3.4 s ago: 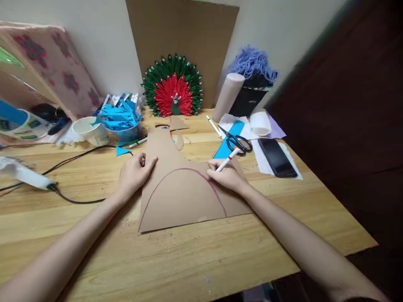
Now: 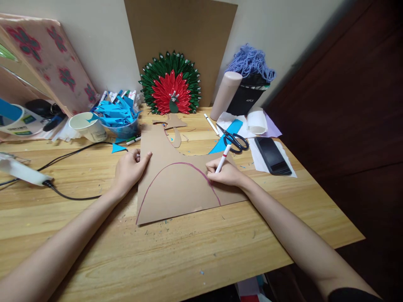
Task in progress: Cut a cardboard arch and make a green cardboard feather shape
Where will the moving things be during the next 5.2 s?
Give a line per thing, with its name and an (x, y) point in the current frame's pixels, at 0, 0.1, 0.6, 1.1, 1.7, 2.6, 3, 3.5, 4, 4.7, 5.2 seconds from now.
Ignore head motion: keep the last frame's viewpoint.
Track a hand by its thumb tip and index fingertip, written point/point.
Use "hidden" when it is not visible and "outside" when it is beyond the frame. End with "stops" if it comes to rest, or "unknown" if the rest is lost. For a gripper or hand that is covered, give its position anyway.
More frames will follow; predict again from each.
cardboard sheet with a red arch outline: (180, 181) (180, 181) (180, 182) (180, 182) (180, 181) (179, 180) (179, 180) (179, 180) (179, 180) (182, 177) (186, 170)
white marker with a red band: (222, 160) (222, 161) (220, 166) (228, 170) (238, 183) (242, 184) (240, 182) (240, 185) (238, 187) (252, 175) (244, 170)
left hand: (150, 153)/(146, 158) (151, 153)/(146, 158) (151, 153)/(146, 160) (150, 154)/(145, 159) (151, 153)/(145, 161) (151, 154)/(143, 162) (152, 154)/(143, 162) (151, 154)/(144, 162) (151, 154)/(143, 162) (148, 151)/(142, 159) (153, 150)/(148, 145)
right hand: (210, 175)/(219, 174) (210, 176)/(219, 175) (212, 183)/(220, 181) (213, 185)/(223, 185) (218, 191)/(228, 195) (215, 185)/(227, 190) (217, 190)/(229, 194) (219, 194)/(230, 197) (220, 198)/(231, 201) (223, 171)/(229, 178) (220, 164)/(222, 166)

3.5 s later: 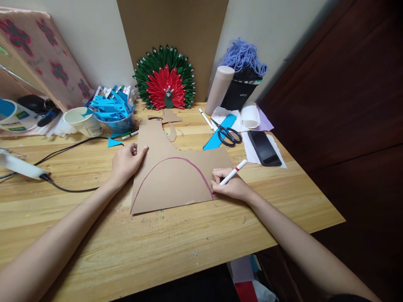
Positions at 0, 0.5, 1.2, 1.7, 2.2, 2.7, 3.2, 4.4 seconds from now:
cardboard sheet with a red arch outline: (174, 173) (174, 172) (177, 170) (181, 163) (181, 170) stops
white marker with a red band: (231, 174) (230, 177) (242, 164) (235, 161) (200, 147) (200, 149) (205, 149) (207, 149)
left hand: (147, 147)/(139, 156) (146, 147)/(139, 156) (143, 145)/(138, 153) (148, 144)/(143, 139) (151, 161)/(156, 160) stops
right hand: (212, 184)/(222, 187) (213, 188)/(223, 190) (215, 162)/(221, 168) (213, 156)/(215, 157) (183, 145)/(189, 150) (183, 146)/(190, 154) (190, 147)/(196, 153) (192, 147)/(199, 153)

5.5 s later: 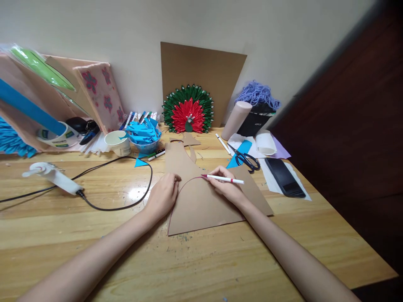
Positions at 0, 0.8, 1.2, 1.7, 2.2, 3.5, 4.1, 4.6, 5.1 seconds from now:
cardboard sheet with a red arch outline: (203, 193) (199, 195) (198, 195) (197, 196) (197, 199) (207, 204) (207, 204) (209, 194) (218, 194)
white marker with a red band: (224, 179) (217, 184) (207, 190) (207, 189) (202, 194) (208, 194) hidden (140, 163) (194, 165)
left hand: (177, 183)/(180, 181) (178, 182)/(180, 181) (177, 182)/(181, 182) (177, 182)/(181, 182) (176, 182)/(181, 181) (185, 190)/(190, 174) (187, 209)/(194, 201) (151, 162)/(150, 159) (170, 174)/(164, 169)
right hand: (208, 176)/(211, 178) (206, 181)/(209, 183) (200, 186)/(200, 186) (202, 184)/(202, 186) (197, 192)/(195, 191) (203, 185)/(196, 188) (196, 211)/(193, 210) (238, 179)/(240, 169) (248, 174)/(250, 164)

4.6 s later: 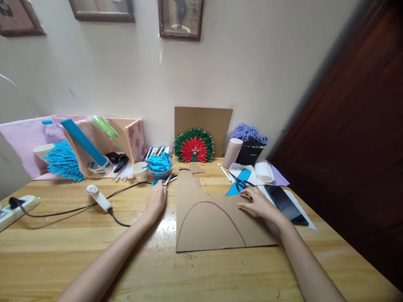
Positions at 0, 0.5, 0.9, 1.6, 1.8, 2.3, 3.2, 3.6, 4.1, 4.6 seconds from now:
cardboard sheet with a red arch outline: (212, 215) (217, 211) (224, 178) (210, 171) (209, 172) (182, 142) (199, 156) (199, 156) (200, 157) (202, 154)
white marker with a red band: (167, 180) (188, 192) stops
black scissors: (242, 184) (242, 184) hidden hidden hidden (241, 190) (230, 202) stops
left hand: (166, 186)/(165, 183) (180, 196)/(175, 192) (187, 195)/(190, 193) (188, 197)/(187, 195) (187, 196)/(186, 192) (169, 173)/(167, 166) (179, 180)/(177, 173) (178, 179)/(176, 171) (177, 178)/(175, 169) (174, 175)/(174, 172)
right hand: (239, 203)/(241, 195) (246, 198)/(249, 190) (268, 179)/(269, 171) (250, 193)/(245, 187) (248, 192)/(245, 187) (252, 189)/(233, 195) (238, 197)/(217, 203) (232, 199)/(221, 206) (236, 198)/(218, 206) (229, 197)/(221, 209)

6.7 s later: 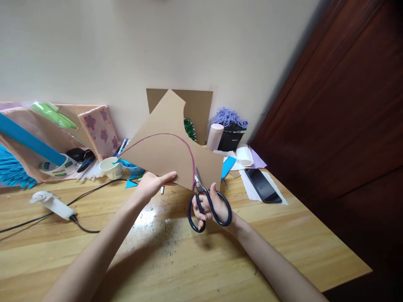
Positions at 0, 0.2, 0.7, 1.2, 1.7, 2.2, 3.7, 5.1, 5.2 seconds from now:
cardboard sheet with a red arch outline: (173, 148) (173, 147) (175, 147) (177, 147) (181, 145) (183, 146) (189, 153) (188, 166) (189, 167)
black scissors: (205, 198) (210, 196) (207, 196) (208, 194) (209, 194) (210, 193) (214, 189) (214, 191) (217, 191)
right hand: (214, 180)/(196, 206) (219, 177)/(199, 209) (221, 179)/(196, 206) (208, 188)/(200, 198) (212, 189)/(201, 199) (215, 186)/(202, 198) (224, 180)/(205, 197) (224, 178)/(207, 199) (234, 172)/(206, 198)

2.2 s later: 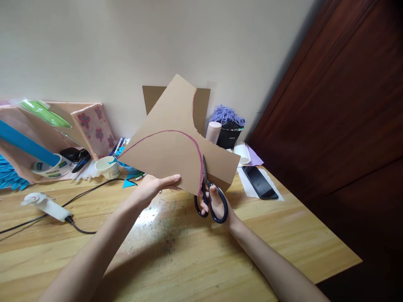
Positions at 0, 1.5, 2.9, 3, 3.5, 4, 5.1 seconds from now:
cardboard sheet with a red arch outline: (181, 144) (186, 152) (186, 165) (187, 166) (179, 161) (169, 155) (167, 153)
black scissors: (208, 191) (212, 187) (212, 189) (215, 189) (214, 186) (201, 187) (198, 168)
left hand: (180, 175)/(181, 172) (177, 184)/(178, 177) (164, 163)/(160, 172) (164, 163)/(159, 173) unknown
right hand: (213, 184)/(200, 197) (222, 178)/(203, 195) (222, 176)/(205, 198) (232, 170)/(205, 196) (233, 167)/(204, 196) (205, 174)/(190, 195) (210, 145)/(184, 174)

